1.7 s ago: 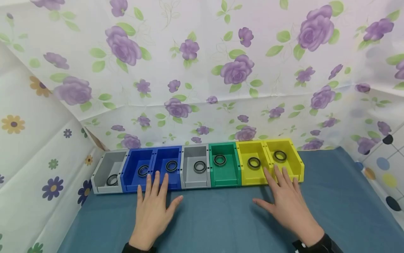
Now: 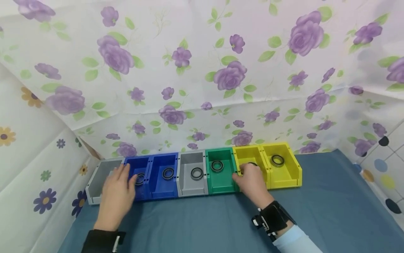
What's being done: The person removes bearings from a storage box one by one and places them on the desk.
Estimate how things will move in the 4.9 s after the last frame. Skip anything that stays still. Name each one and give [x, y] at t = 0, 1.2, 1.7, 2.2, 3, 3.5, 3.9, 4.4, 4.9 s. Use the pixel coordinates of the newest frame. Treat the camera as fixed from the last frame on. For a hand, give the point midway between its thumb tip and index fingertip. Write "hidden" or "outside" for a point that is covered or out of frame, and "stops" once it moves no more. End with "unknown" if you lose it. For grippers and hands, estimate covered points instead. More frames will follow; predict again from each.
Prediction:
black and silver ring bearing: hidden [111, 185] [111, 184] [109, 181] [126, 174] [148, 199] [152, 211] [153, 214] [152, 216]
left hand: [131, 168] [114, 181] [115, 184] [112, 177] [130, 168] [154, 193] [159, 205] [158, 210] [158, 213]

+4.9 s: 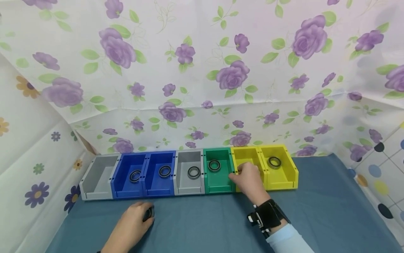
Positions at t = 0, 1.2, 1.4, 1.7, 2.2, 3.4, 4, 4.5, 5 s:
black and silver ring bearing: [135, 176] [135, 176] [135, 176] [135, 176] [137, 177] [137, 178] [133, 173] [135, 168] [144, 172]
left hand: [154, 211] [133, 164] [133, 164] [137, 167] [139, 171] [139, 174] [135, 167] [138, 163] [149, 167]

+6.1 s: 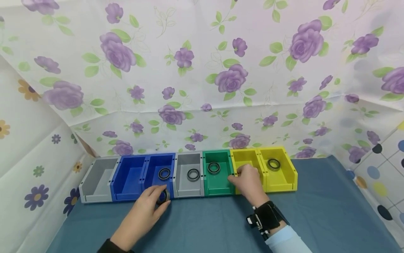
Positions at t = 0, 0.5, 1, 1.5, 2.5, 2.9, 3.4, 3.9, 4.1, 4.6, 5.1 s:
black and silver ring bearing: [162, 196] [168, 205] [169, 208] [169, 212] stops
left hand: [168, 192] [173, 202] [174, 205] [174, 209] [167, 178] [167, 167] [167, 167] [169, 171] [170, 173] [169, 177] [168, 177]

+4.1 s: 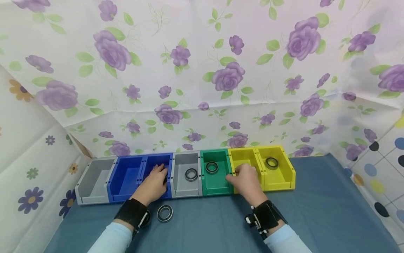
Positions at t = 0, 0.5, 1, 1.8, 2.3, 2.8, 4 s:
black and silver ring bearing: [165, 179] [164, 180] [163, 178] [157, 167] [163, 168] [169, 175] [188, 205]
left hand: [167, 174] [167, 177] [166, 177] [160, 164] [166, 165] [173, 171] [192, 200]

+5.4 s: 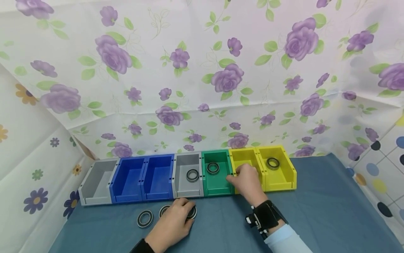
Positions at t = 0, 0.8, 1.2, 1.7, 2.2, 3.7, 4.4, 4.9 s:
left hand: [193, 209] [194, 180] [194, 170] [194, 168] [196, 169] [196, 177] [194, 171] [193, 166]

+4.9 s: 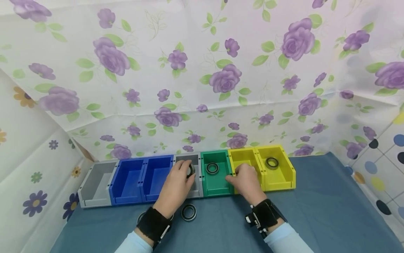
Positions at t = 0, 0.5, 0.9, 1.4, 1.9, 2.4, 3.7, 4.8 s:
black and silver ring bearing: [189, 171] [193, 174] [199, 183] [207, 193] [212, 202] [214, 210] stops
left hand: [192, 167] [197, 171] [203, 180] [211, 190] [216, 199] [216, 206] [207, 186] [174, 177]

